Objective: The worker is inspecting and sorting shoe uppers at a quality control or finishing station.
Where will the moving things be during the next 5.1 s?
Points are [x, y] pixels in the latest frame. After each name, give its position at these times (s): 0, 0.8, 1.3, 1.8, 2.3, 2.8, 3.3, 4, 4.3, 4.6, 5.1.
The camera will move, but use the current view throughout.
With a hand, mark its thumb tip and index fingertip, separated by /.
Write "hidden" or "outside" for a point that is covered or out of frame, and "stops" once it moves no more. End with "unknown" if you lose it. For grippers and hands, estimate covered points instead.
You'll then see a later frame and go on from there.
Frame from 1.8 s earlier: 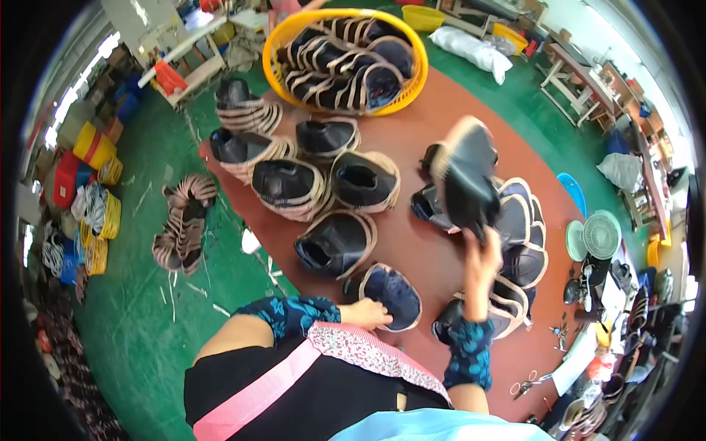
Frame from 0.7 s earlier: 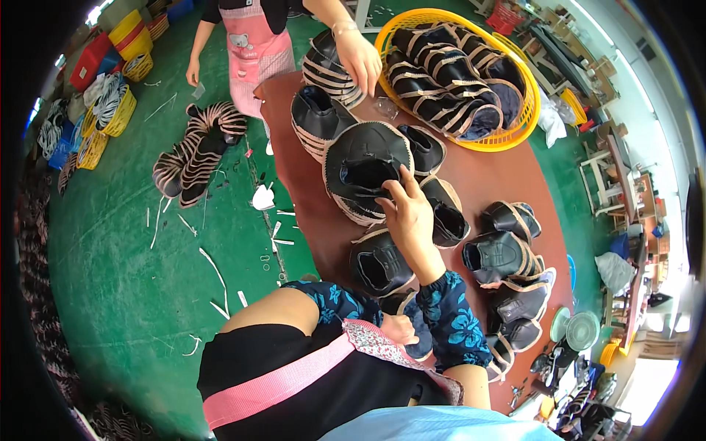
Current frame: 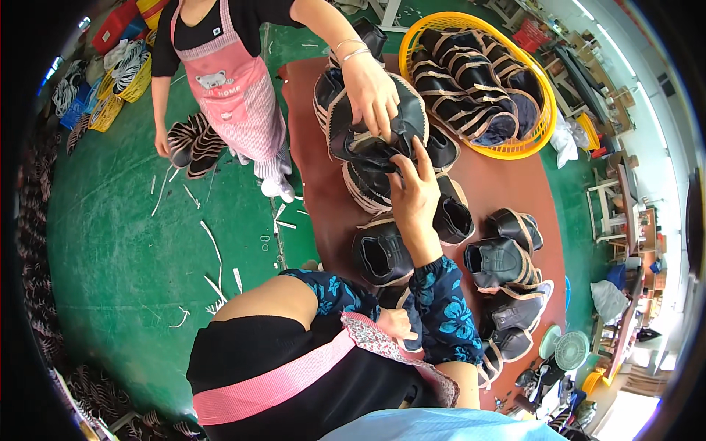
black shoe upper with tan trim: [377, 123] [262, 218] stops
black shoe upper with tan trim: [404, 314] [404, 311] [394, 324] [391, 329] [384, 331] [387, 326] [389, 324] [388, 324] [392, 327] [390, 330] [387, 322]
left hand: [400, 340]/[414, 340] [378, 334]/[379, 329] [378, 330]/[380, 326] [360, 347]/[357, 340] [368, 330]/[366, 327] [370, 326]/[367, 323] [370, 326]/[367, 325] [370, 326]/[367, 321] [368, 335]/[371, 334] [380, 331]/[377, 325] [378, 330]/[377, 318]
right hand: [398, 174]/[397, 158] [396, 344]/[401, 337] [380, 338]/[387, 331] [375, 338]/[380, 335] [384, 334]/[386, 332] [372, 341]/[386, 330] [374, 338]/[390, 328] [375, 337]/[382, 333] [371, 347]/[378, 337] [365, 358]/[370, 347] [405, 384]/[411, 378]

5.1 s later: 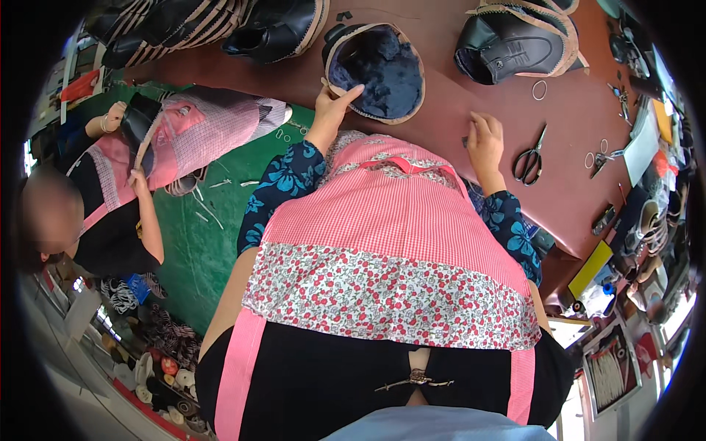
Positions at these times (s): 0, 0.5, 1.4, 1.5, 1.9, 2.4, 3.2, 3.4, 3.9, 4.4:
black shoe upper with tan trim: [374, 73] [387, 20] hidden outside outside outside outside hidden hidden hidden
black shoe upper with tan trim: [511, 47] [511, 47] [511, 47] [511, 47] [524, 62] [535, 71] [486, 109] [455, 118] [435, 112] [440, 110]
black-handled scissors: [531, 158] [531, 158] [531, 158] [531, 158] [531, 158] [531, 158] [531, 158] [531, 158] [534, 151] [456, 132]
left hand: [361, 91]/[352, 82] [278, 26]/[332, 20] outside outside unknown
right hand: [473, 122]/[472, 109] [461, 45]/[434, 36] outside [466, 49]/[476, 35] [515, 101]/[532, 93] [532, 133]/[549, 110] [514, 126]/[516, 124] [529, 151]/[535, 148] [521, 162]/[520, 154] [471, 150]/[476, 126]

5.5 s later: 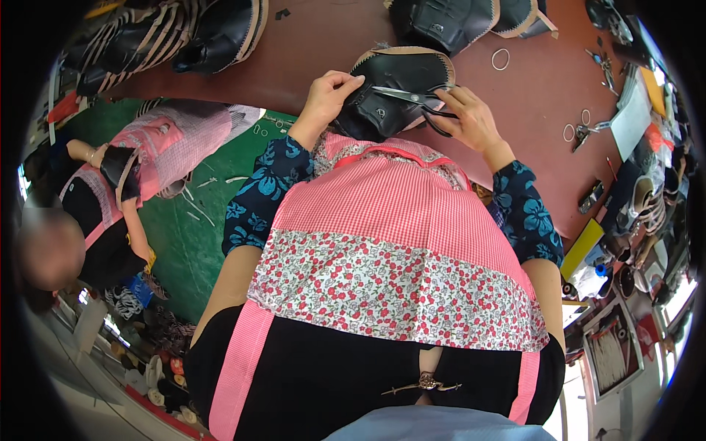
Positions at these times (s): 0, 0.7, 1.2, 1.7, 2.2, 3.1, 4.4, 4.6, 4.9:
black shoe upper with tan trim: [395, 93] [401, 98] [369, 71] [402, 102] [380, 82] [403, 86] [340, 76] [345, 76] [346, 75]
black-handled scissors: [421, 100] [430, 105] [513, 130] stops
small gray rubber pad: [447, 110] [447, 110] [447, 110] [382, 66] [427, 53] hidden [490, 132] stops
left hand: [361, 81]/[358, 84] [367, 77]/[364, 80] [331, 42]/[339, 43] [358, 38]/[383, 50] [324, 40]/[357, 39] [356, 77]/[356, 41] [338, 117]/[300, 95] [338, 119]/[301, 93] [343, 115]/[303, 93]
right hand: [438, 118]/[439, 91] [446, 124]/[448, 99] [473, 122]/[485, 110] [379, 79]/[405, 78] [433, 63]/[437, 60] [461, 87]/[447, 67] [345, 115]/[337, 95] [348, 114]/[344, 96] [348, 107]/[350, 100]

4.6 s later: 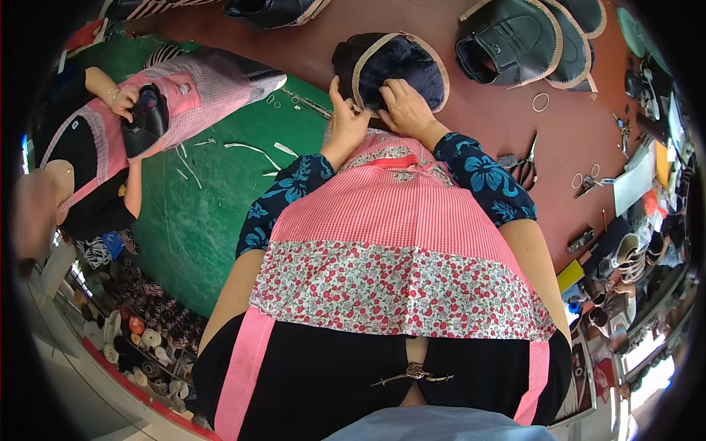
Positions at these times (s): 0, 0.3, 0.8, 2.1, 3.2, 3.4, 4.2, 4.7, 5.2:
black shoe upper with tan trim: [393, 75] [393, 74] [390, 71] [389, 72] [385, 72] [387, 53] [409, 23] outside [454, 30]
left hand: [369, 113]/[338, 78] [375, 111]/[340, 79] [367, 98]/[356, 81] [368, 95]/[361, 90] [367, 86]/[362, 87] [365, 90]/[363, 76] [350, 5]/[364, 1] outside outside
right hand: [381, 111]/[383, 93] [383, 105]/[386, 97] [379, 106]/[382, 89] [374, 96]/[380, 92] [427, 88]/[449, 66] [437, 80]/[435, 53] [460, 49]/[449, 29] [343, 19]/[344, 4] [487, 73]/[471, 66]

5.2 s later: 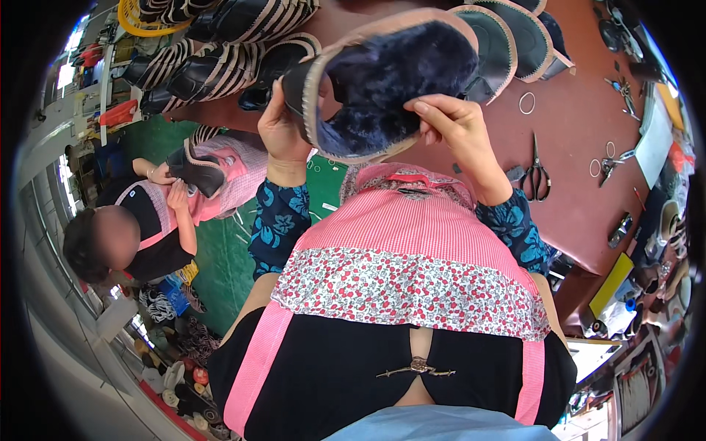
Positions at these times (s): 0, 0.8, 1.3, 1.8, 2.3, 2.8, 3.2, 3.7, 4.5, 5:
black shoe upper with tan trim: [381, 86] [376, 117] [366, 130] [363, 129] [382, 118] [412, 146] [418, 135] [364, 111] outside [218, 17]
black shoe upper with tan trim: [489, 53] [489, 53] [489, 53] [489, 53] [489, 53] [489, 53] [489, 53] [489, 53] [478, 67] [394, 64]
black-handled scissors: [536, 170] [534, 168] [416, 175] [454, 172] [541, 180] stops
left hand: [269, 86]/[302, 66] [276, 122]/[300, 95] [281, 139]/[302, 110] [278, 146]/[294, 114] [294, 149]/[305, 116] [417, 212]/[403, 206] [352, 137]/[362, 121] [377, 157]/[361, 148] outside [371, 79]/[380, 47]
right hand: [419, 107]/[407, 107] [529, 184]/[538, 177] [432, 193]/[440, 170] [458, 175]/[460, 160] [478, 156]/[485, 140] [471, 118]/[437, 116] [458, 123]/[446, 102] [402, 101]/[401, 90] [468, 106]/[504, 99] [447, 134]/[469, 94]

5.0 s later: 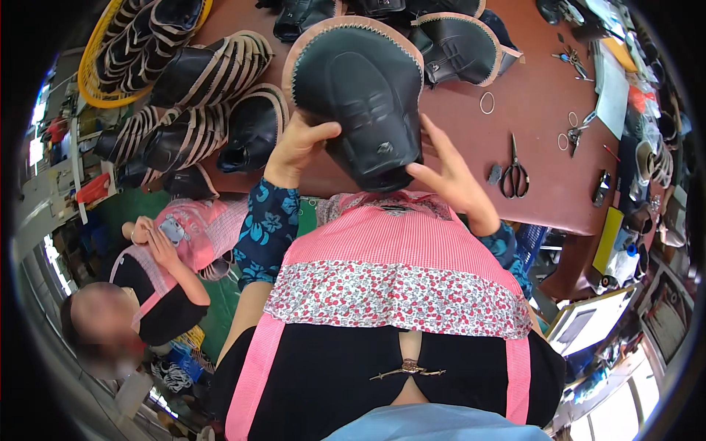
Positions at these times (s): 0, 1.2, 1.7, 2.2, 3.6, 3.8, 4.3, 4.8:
black shoe upper with tan trim: [359, 101] [435, 131] [164, 63] [174, 81] stops
black shoe upper with tan trim: [458, 50] [458, 50] [458, 50] [448, 41] [439, 191] [429, 196] [415, 191] [384, 150]
small gray rubber pad: [494, 174] hidden hidden hidden hidden [436, 171] [417, 174] hidden
left hand: [342, 124]/[343, 89] [411, 177]/[398, 170] [158, 61]/[143, 60] [273, 29]/[267, 21] [449, 220]/[449, 177] [440, 217]/[438, 182] [416, 209]/[416, 186] [308, 164]/[345, 144]
right hand: [422, 158]/[433, 114] [450, 129]/[439, 119] [470, 96]/[472, 91] [460, 58]/[465, 46] [445, 185]/[450, 182] [437, 178]/[452, 176] [428, 186]/[437, 180] [481, 149]/[489, 135]

